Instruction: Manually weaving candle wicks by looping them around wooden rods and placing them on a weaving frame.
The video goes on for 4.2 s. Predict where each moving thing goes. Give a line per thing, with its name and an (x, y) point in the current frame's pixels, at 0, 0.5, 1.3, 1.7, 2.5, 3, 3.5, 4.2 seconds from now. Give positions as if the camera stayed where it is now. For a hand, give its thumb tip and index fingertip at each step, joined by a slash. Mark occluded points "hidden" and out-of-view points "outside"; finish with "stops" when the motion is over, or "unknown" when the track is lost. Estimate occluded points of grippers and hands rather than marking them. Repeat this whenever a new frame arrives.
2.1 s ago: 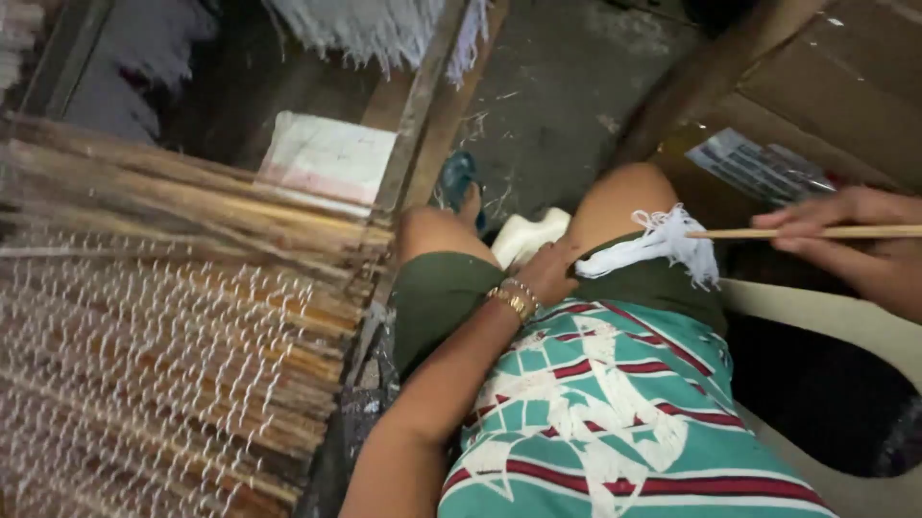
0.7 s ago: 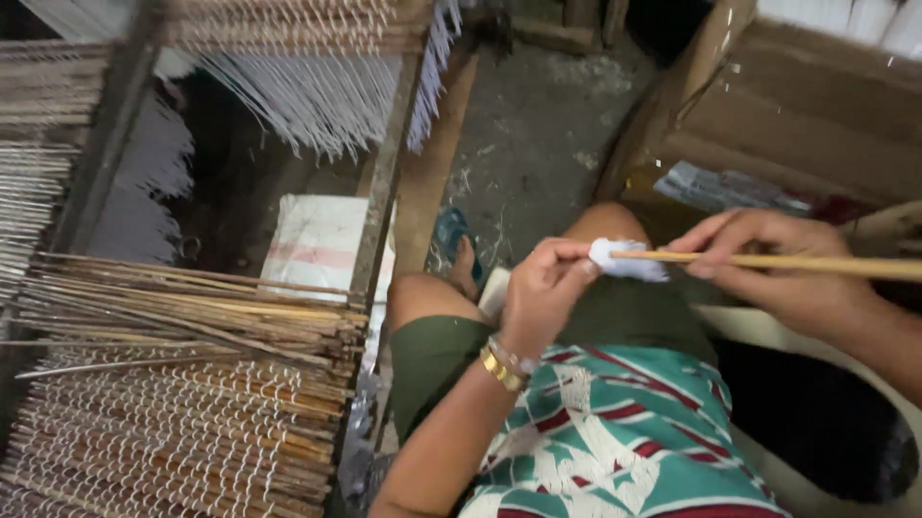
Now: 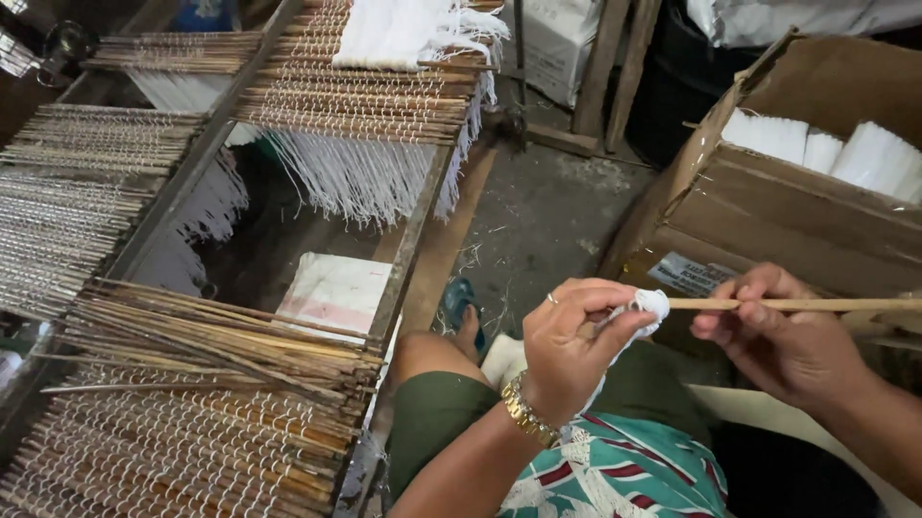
long wooden rod: (864, 304) (886, 296) (445, 234) (715, 287) (601, 255) (573, 274) (579, 267) (585, 272)
bundle of white wicks: (643, 317) (646, 350) (524, 280) (656, 323) (561, 319) (548, 329) (557, 322) (566, 329)
left hand: (649, 313)/(631, 300) (646, 313)/(652, 289) (496, 245)/(491, 210) (500, 274)/(516, 257) (536, 282)/(559, 271) (534, 287)/(552, 280) (513, 296)/(520, 294) (502, 284)/(507, 275)
right hand: (745, 312)/(747, 306) (758, 304)/(755, 302) (723, 310)/(719, 294) (644, 297)/(629, 264) (601, 256)/(594, 253) (568, 271)/(559, 266) (564, 276)/(578, 271) (561, 278)/(591, 285)

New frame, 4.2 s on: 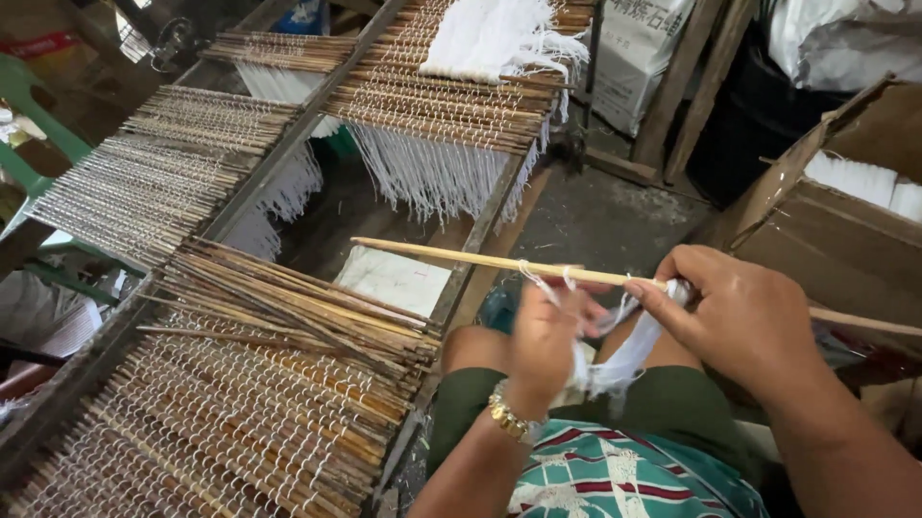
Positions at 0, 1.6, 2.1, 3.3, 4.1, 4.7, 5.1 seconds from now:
long wooden rod: (663, 286) (653, 266) (643, 249) (742, 196) (686, 286) (678, 285) (666, 281)
bundle of white wicks: (637, 341) (650, 333) (613, 324) (735, 275) (709, 357) (683, 352) (719, 349)
left hand: (580, 287)/(583, 280) (531, 265)/(546, 265) (445, 243)/(457, 251) (609, 298)/(634, 323) (636, 303)/(638, 281) (645, 299)/(653, 289) (587, 277)/(600, 283)
right hand: (638, 289)/(666, 301) (669, 274)/(668, 271) (671, 260)/(676, 249) (773, 210)/(776, 199) (753, 304)/(745, 307) (739, 310)/(723, 290) (741, 308)/(735, 302)

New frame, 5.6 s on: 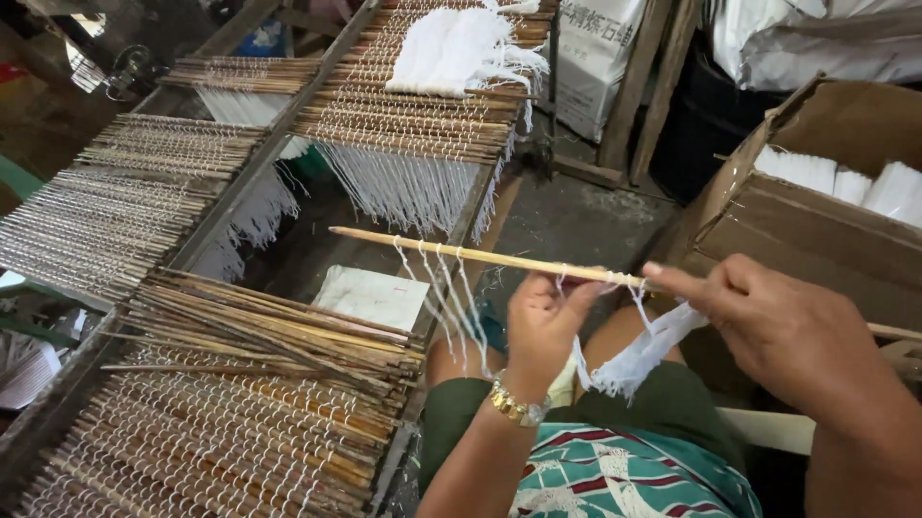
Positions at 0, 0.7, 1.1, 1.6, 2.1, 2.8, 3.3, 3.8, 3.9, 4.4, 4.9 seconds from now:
long wooden rod: (619, 278) (593, 273) (586, 260) (619, 204) (643, 221) (566, 261) (542, 254) (522, 260) (531, 256) (523, 254) (523, 251)
bundle of white wicks: (651, 345) (646, 345) (632, 342) (704, 301) (692, 285) (675, 344) (669, 341) (659, 349) (667, 350) (660, 345) (668, 335)
left hand: (602, 285)/(596, 273) (547, 278)/(555, 300) (530, 266)/(530, 284) (505, 275)/(522, 306) (626, 275)/(634, 284) (673, 315)/(680, 311) (661, 305)/(667, 296) (650, 303)/(646, 317) (612, 284)/(621, 283) (651, 310)/(651, 309) (601, 296)/(608, 298)
right hand: (730, 310)/(655, 272) (666, 298)/(673, 283) (664, 287)/(670, 275) (722, 227)/(731, 227) (733, 244)/(722, 228) (726, 299)/(712, 286) (706, 297)/(697, 284) (701, 302)/(690, 285) (706, 302)/(696, 283) (709, 301)/(690, 288) (688, 297)/(682, 287)

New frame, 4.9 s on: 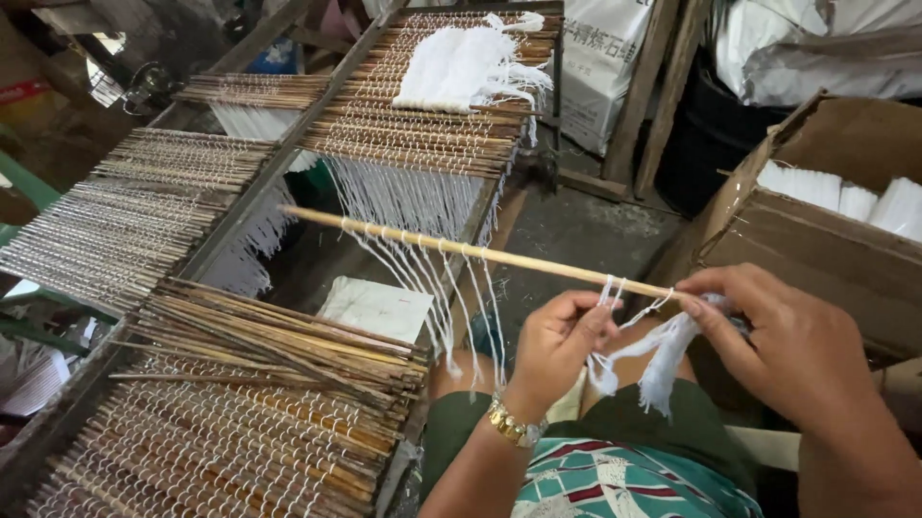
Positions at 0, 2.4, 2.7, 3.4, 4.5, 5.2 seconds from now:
long wooden rod: (526, 262) hidden (528, 197) (479, 243) (445, 243) (448, 244)
bundle of white wicks: (670, 345) hidden (690, 315) (691, 333) (680, 356) (679, 351)
left hand: (602, 307)/(610, 309) (593, 300)/(604, 301) (676, 238)/(697, 228) (684, 315)/(690, 309) (669, 316)/(667, 311) (625, 297)/(631, 285)

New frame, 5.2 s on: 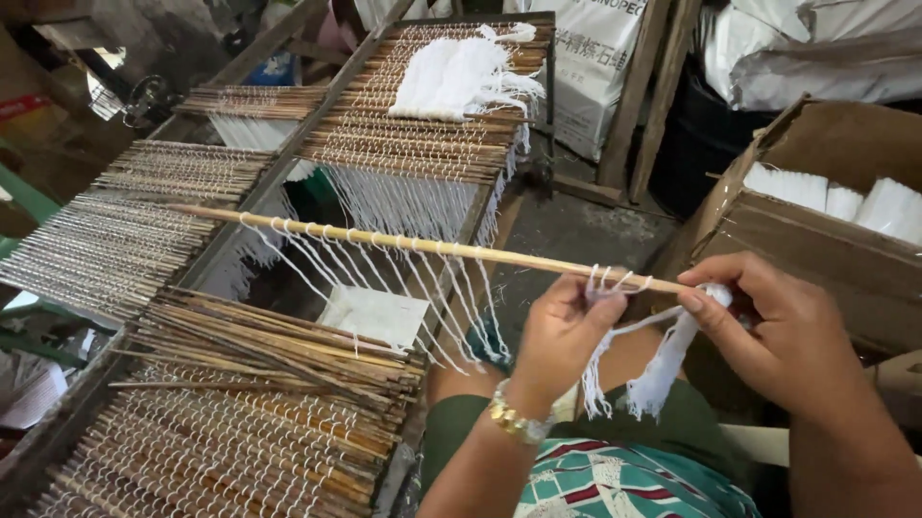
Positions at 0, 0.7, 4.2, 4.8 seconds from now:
long wooden rod: (447, 248) (403, 230) (572, 112) (450, 210)
bundle of white wicks: (673, 350) (640, 355) (756, 240) (660, 333)
left hand: (619, 298)/(625, 286) (568, 278)/(582, 303) (696, 270)/(700, 255) (652, 267)/(662, 261)
right hand: (690, 302)/(689, 285) (674, 296)/(658, 277) (824, 173)/(798, 160) (699, 255)/(683, 242)

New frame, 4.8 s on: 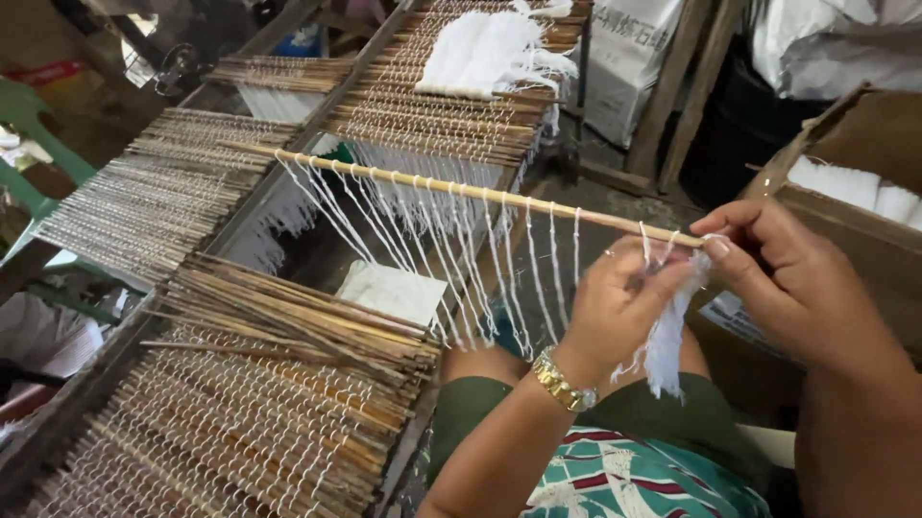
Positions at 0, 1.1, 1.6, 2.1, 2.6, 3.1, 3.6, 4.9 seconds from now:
long wooden rod: (468, 190) (439, 210) (366, 213) (296, 189) (347, 186) (347, 205) (333, 193) (406, 136)
bundle of white wicks: (670, 319) (627, 301) (626, 297) (652, 377) (652, 377) (652, 377) (652, 377) hidden
left hand: (669, 255)/(680, 250) (612, 258)/(621, 252) (519, 227)/(540, 226) (466, 204)/(490, 197) (573, 241)/(582, 235) (551, 239)/(545, 235) (502, 232)/(512, 244) (553, 341)/(565, 349)
right hand: (718, 245)/(703, 232) (692, 258)/(667, 237) (713, 280)/(699, 273) (716, 300)/(723, 304) (605, 235)/(585, 205) (618, 234)/(598, 220) (613, 224)/(581, 207) (506, 143)/(500, 131)

